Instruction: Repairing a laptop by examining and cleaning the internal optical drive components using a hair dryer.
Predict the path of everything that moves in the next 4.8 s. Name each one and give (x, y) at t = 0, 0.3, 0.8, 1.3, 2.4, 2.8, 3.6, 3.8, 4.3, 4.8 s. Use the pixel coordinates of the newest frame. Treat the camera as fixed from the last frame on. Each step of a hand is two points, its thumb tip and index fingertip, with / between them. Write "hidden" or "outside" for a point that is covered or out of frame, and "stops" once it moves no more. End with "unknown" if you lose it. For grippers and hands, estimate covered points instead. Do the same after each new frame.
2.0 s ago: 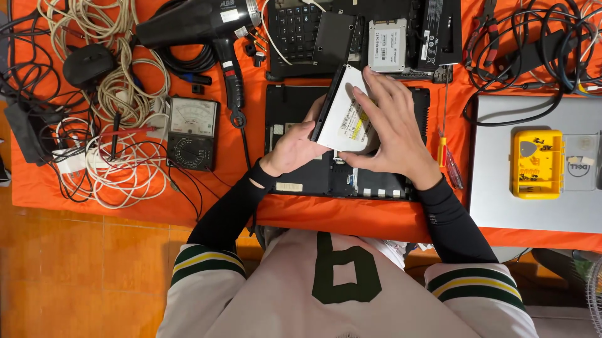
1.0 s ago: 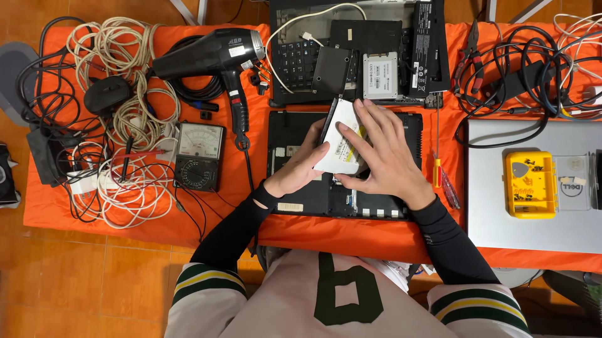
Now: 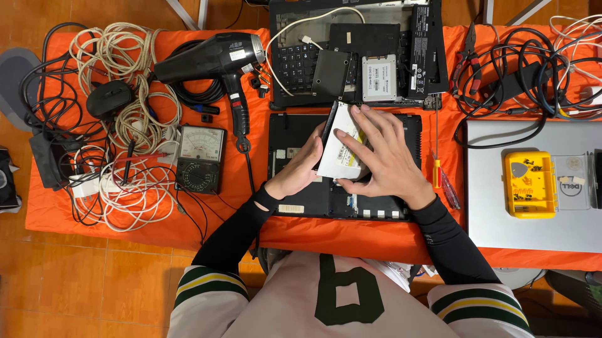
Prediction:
left hand: (314, 139)/(334, 120) (312, 136)/(333, 119) (311, 136)/(335, 121) (313, 138)/(337, 122) (312, 145)/(315, 111) (317, 144)/(322, 116) (318, 146)/(323, 118) (320, 144)/(325, 118) (317, 155)/(326, 119) (331, 193)/(333, 130)
right hand: (338, 179)/(338, 132) (337, 178)/(335, 135) (336, 179)/(333, 139) (336, 178)/(336, 138) (377, 141)/(398, 105) (381, 132)/(376, 123) (367, 142)/(398, 98) (339, 176)/(377, 107) (336, 179)/(347, 126) (338, 186)/(351, 128)

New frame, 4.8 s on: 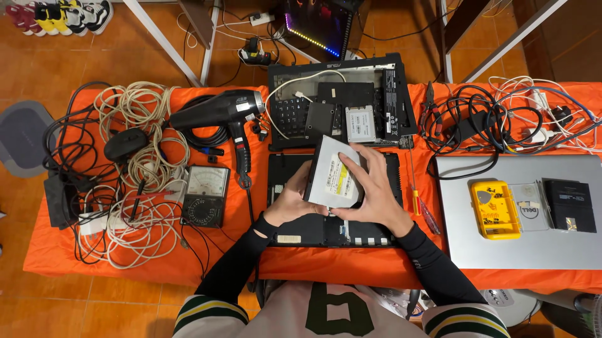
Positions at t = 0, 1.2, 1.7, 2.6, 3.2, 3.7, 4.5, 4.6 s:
left hand: (327, 216)/(325, 163) (329, 222)/(317, 150) (332, 222)/(316, 144) stops
right hand: (332, 209)/(342, 156) (333, 221)/(330, 163) stops

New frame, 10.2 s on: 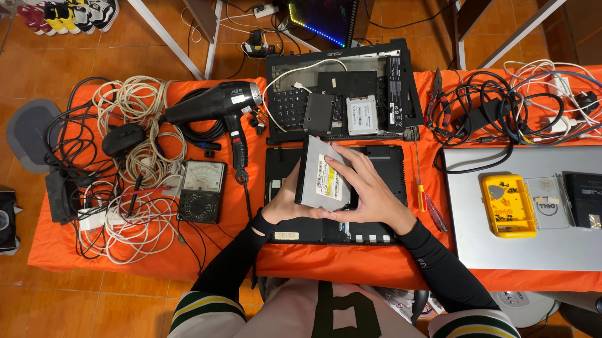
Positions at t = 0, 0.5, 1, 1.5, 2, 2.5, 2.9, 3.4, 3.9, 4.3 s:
silver laptop optical drive: (325, 176) (324, 175) (324, 175) (324, 176) (324, 176) (324, 177) (324, 175) (329, 146) stops
left hand: (323, 216)/(314, 146) (323, 215)/(313, 146) (323, 215)/(314, 147) (323, 215)/(315, 149) (323, 215)/(315, 150) (323, 214)/(316, 150) (322, 217)/(318, 156) (307, 166)/(314, 153) stops
right hand: (329, 217)/(328, 160) (328, 217)/(327, 160) (328, 217)/(326, 160) (328, 217)/(327, 160) (328, 217)/(327, 160) (328, 217)/(326, 160) (328, 217)/(328, 160) (339, 175)/(355, 137) (368, 151)/(364, 138) (369, 148)/(360, 138)

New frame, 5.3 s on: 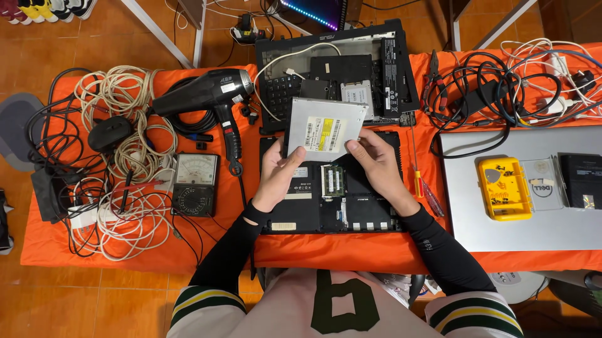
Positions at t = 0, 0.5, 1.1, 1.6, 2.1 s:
silver laptop optical drive: (325, 130) (322, 129) (320, 144) (330, 159) (331, 166)
left hand: (301, 150)/(305, 137) (300, 149)/(305, 136) (298, 151)/(304, 146) (312, 163)/(315, 152) (310, 164)/(316, 157)
right hand: (351, 144)/(344, 133) (349, 148)/(346, 130) (354, 152)/(348, 135) (366, 140)/(358, 141) (368, 140)/(365, 151)

